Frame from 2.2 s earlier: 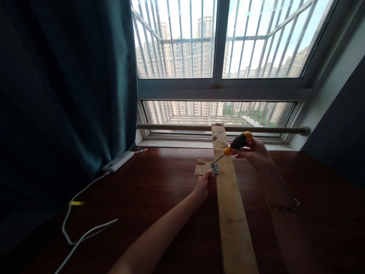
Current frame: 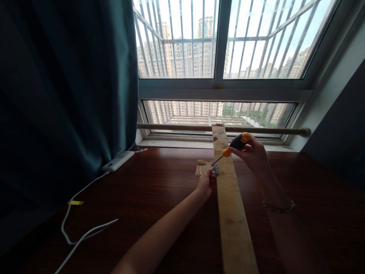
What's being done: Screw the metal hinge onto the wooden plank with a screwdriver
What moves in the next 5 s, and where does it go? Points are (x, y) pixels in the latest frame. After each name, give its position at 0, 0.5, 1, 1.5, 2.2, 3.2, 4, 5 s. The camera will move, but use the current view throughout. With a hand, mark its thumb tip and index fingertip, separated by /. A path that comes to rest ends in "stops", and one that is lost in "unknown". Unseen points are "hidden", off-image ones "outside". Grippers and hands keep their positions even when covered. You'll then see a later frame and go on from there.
right hand: (230, 148)/(237, 140) (232, 144)/(242, 129) (231, 145)/(239, 131) (230, 144)/(242, 133) (233, 143)/(247, 134) (228, 145)/(234, 137) (227, 147)/(235, 141) (226, 144)/(239, 142)

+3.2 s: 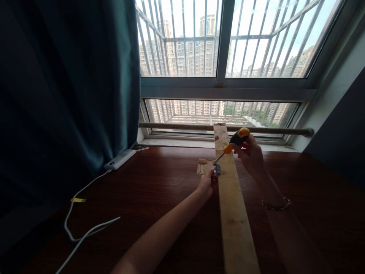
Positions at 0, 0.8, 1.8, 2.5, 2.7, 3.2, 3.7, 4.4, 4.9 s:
right hand: (230, 144)/(237, 137) (230, 146)/(237, 141) (228, 144)/(241, 142) (232, 142)/(236, 138) (232, 142)/(237, 137) (232, 142)/(238, 137) (238, 140)/(245, 135) (232, 142)/(238, 137) (235, 144)/(244, 138)

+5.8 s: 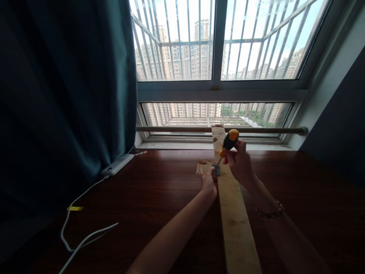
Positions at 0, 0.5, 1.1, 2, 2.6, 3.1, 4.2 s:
yellow and black screwdriver: (226, 148) (231, 145) (228, 148) (229, 146) (233, 150) (230, 145) (242, 171)
right hand: (226, 149)/(232, 143) (228, 148)/(236, 142) (227, 148)/(233, 142) (229, 146)/(235, 142) (226, 146)/(237, 149) (232, 144)/(235, 138) (238, 167)/(242, 165)

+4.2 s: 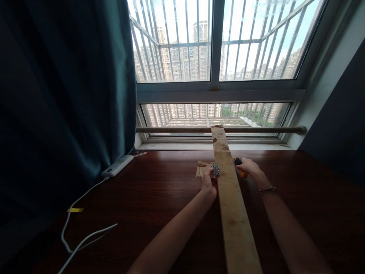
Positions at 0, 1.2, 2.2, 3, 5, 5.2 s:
yellow and black screwdriver: (241, 170) (242, 182) stops
right hand: (238, 166)/(241, 165) (214, 166)/(213, 164) (214, 166)/(213, 165) (221, 155)/(221, 155) (216, 174)/(216, 173) (215, 173)/(215, 172)

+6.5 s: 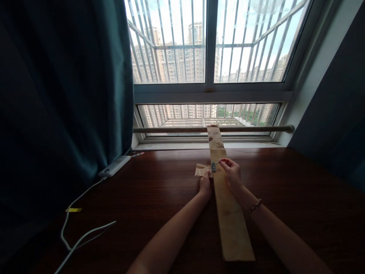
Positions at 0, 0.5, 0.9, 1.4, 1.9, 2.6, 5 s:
small wooden block: (203, 170) (193, 169) (177, 172) (157, 176) stops
small metal screws: (217, 162) (226, 166) (226, 168) (223, 166) (205, 182) (196, 183) hidden
left hand: (209, 170)/(212, 170) (199, 169)/(196, 168) unknown
right hand: (220, 161)/(220, 161) (228, 161)/(227, 162) (230, 161)/(228, 165) (224, 160)/(224, 159) (206, 176)/(205, 176) (198, 186)/(196, 179) (251, 148)/(251, 147)

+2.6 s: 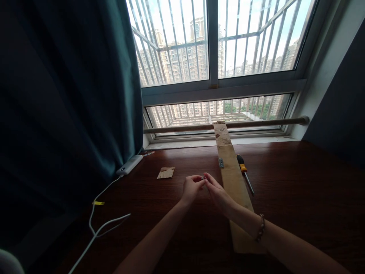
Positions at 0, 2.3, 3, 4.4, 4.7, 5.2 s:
yellow and black screwdriver: (244, 170) (244, 170) (242, 167) (237, 138) (237, 138) (233, 137)
left hand: (206, 180)/(206, 180) (196, 170)/(197, 170) (210, 153)/(215, 159) (222, 161)/(225, 164) stops
right hand: (206, 181)/(204, 174) (259, 142)/(259, 142) (240, 167)/(243, 167) (231, 138)/(236, 138) (232, 140)/(235, 139) (227, 139)/(232, 139)

